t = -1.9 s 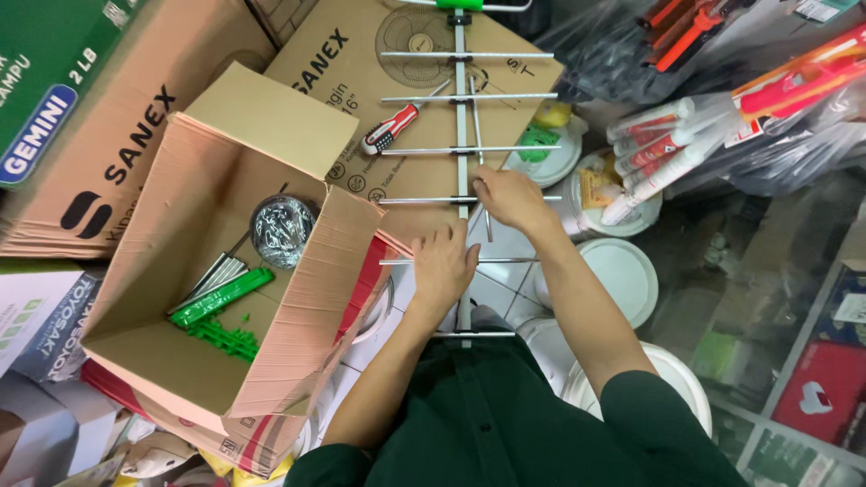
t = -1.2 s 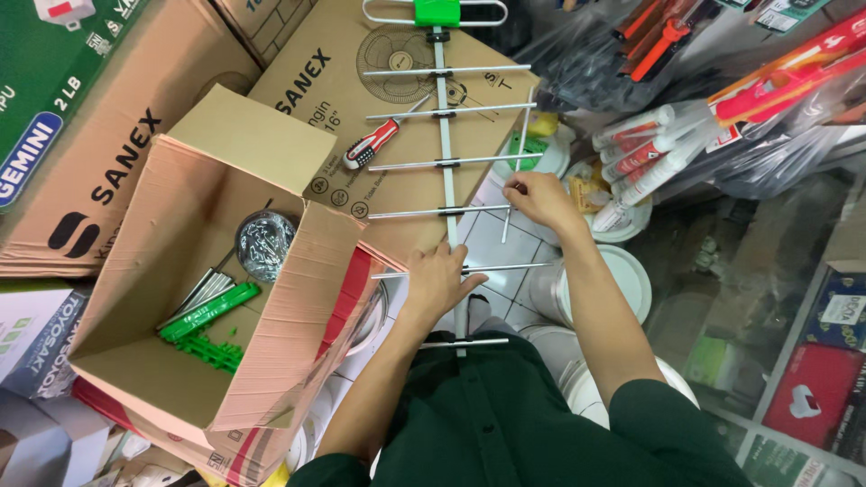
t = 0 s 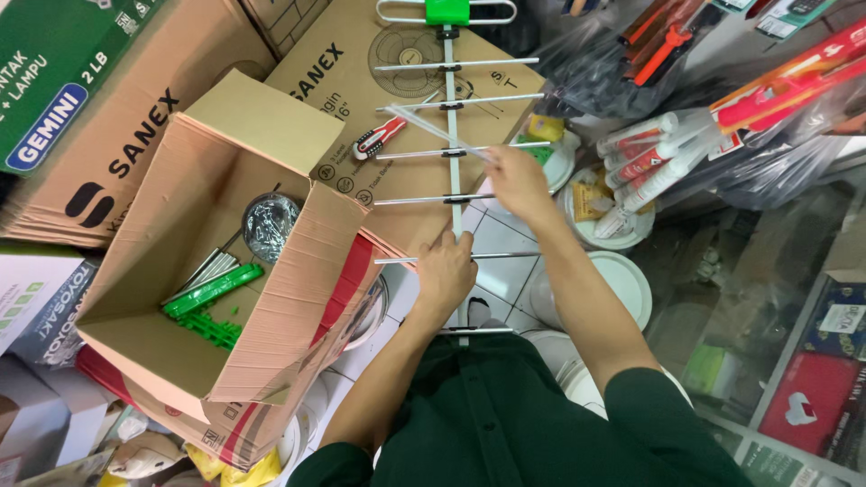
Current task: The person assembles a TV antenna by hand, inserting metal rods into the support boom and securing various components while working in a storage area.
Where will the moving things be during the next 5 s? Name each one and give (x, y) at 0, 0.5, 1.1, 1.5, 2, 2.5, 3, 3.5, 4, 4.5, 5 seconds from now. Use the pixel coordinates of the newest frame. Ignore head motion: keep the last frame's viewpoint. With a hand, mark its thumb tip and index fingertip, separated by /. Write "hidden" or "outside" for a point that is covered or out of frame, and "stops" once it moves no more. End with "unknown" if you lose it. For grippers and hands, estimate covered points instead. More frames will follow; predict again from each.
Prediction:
TV antenna with green box: (449, 68) (443, 64) (437, 62) (429, 47) (431, 31) (435, 53) (456, 61) (490, 62) (504, 96) (526, 150) (540, 197)
thin aluminium rod: (453, 141) (433, 159) (432, 156) (430, 156) (438, 156) (453, 195) (462, 209) (479, 202) (485, 256) (489, 289) (473, 328)
left hand: (468, 262)/(465, 248) (468, 257)/(467, 243) (479, 255)/(472, 243) (490, 268)/(476, 243) (491, 284)/(480, 236) (431, 199)/(417, 174) (475, 160)/(452, 131) (510, 108)/(483, 76) (519, 128)/(504, 122) (534, 176)/(521, 173) (540, 218)/(529, 205)
right hand: (487, 165)/(491, 160) (444, 173)/(466, 167) (447, 173)/(463, 166) (451, 173)/(464, 163) (461, 169)/(475, 156) (470, 201)/(486, 194) (480, 206)/(496, 205) (489, 196)/(503, 192) (505, 244)/(517, 243) (508, 302)/(512, 289) (494, 365)/(495, 345)

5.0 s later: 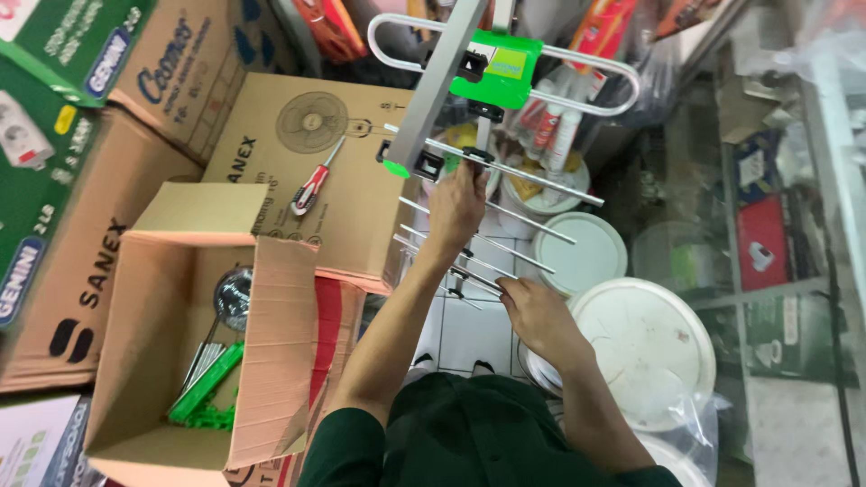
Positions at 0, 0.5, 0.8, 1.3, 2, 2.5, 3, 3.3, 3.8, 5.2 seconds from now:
TV antenna with green box: (479, 158) (494, 156) (485, 136) (507, 167) (513, 206) (505, 217) (508, 232) (513, 233) (496, 252) (426, 286)
thin aluminium rod: (474, 277) (465, 279) (495, 271) (519, 358) (553, 355) (618, 344) (636, 371) (647, 383) (623, 420) (527, 444)
left hand: (486, 174)/(475, 169) (499, 169)/(492, 166) (487, 152)/(481, 143) (495, 185)/(504, 173) (500, 201)/(505, 195) (495, 211)/(507, 200) (499, 223)/(513, 213) (504, 220)/(521, 206) (489, 240)/(509, 224) (422, 349)/(429, 346)
right hand: (503, 298)/(498, 284) (466, 308)/(463, 304) (468, 306)/(467, 321) (486, 311)/(471, 314) (595, 345)/(537, 346) (640, 358)/(550, 326) (642, 397)/(567, 347) (618, 403)/(550, 350) (554, 449)/(511, 395) (462, 480)/(440, 439)

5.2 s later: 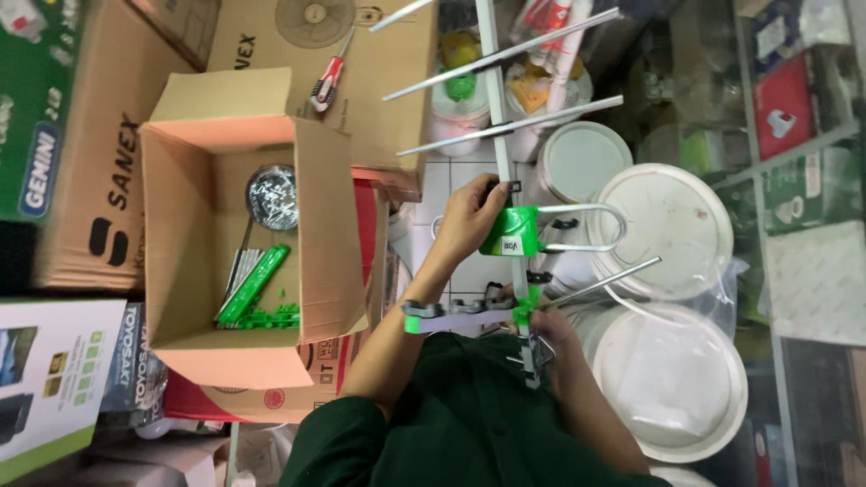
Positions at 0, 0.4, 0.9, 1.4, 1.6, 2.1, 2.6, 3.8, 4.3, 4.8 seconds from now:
TV antenna with green box: (499, 130) (457, 103) (453, 108) (454, 112) (449, 114) (448, 127) (449, 132) (450, 124) stops
thin aluminium rod: (595, 285) (545, 251) (533, 238) (542, 213) (536, 214) (515, 246) (553, 246) (529, 119) (530, 117) (550, 104)
left hand: (505, 187)/(506, 189) (474, 147)/(468, 154) (473, 141)/(466, 152) (464, 158)/(453, 147) (458, 201)/(449, 189) (484, 252)/(482, 237) (486, 236)/(485, 220) (470, 195)/(475, 196) (455, 185)/(464, 171) (461, 181)/(472, 174)
right hand: (535, 319)/(503, 294) (513, 267)/(495, 273) (517, 271)/(511, 262) (518, 269)/(511, 266) (512, 271)/(503, 268) (501, 282)/(495, 277) (529, 264)/(513, 266) (516, 126)/(508, 123) (497, 131)/(486, 124) (495, 136)/(487, 133)

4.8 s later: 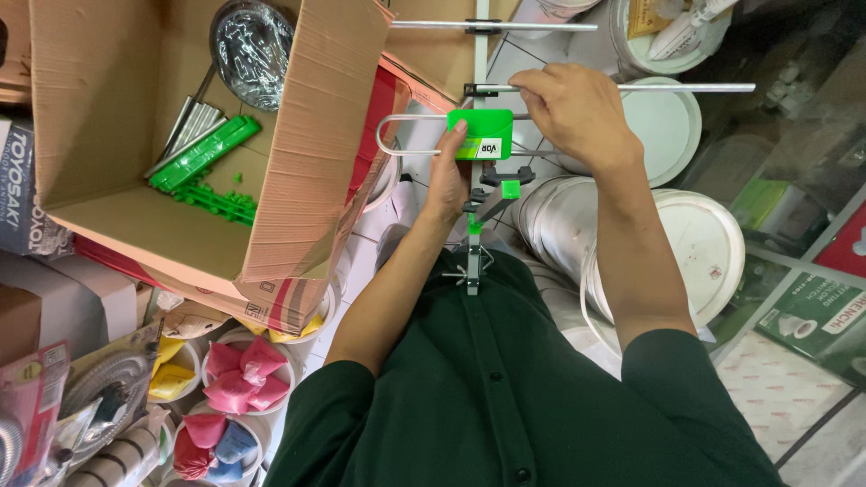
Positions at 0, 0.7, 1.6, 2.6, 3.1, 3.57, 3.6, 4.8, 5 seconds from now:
thin aluminium rod: (616, 88) (611, 80) (603, 81) (583, 90) (579, 92) (598, 76) (602, 72) (605, 87) (611, 70)
left hand: (461, 125)/(478, 116) (462, 125)/(481, 122) (464, 128)/(479, 122) (463, 130)/(479, 127) (445, 144)/(430, 127) (472, 99)/(458, 95) stops
right hand: (525, 95)/(518, 85) (519, 91)/(523, 86) (513, 88)/(518, 87) (506, 93)/(502, 85) (501, 94)/(491, 85) (508, 90)/(510, 80) (508, 89)/(510, 79) (504, 87)/(509, 89) (504, 81)/(511, 79)

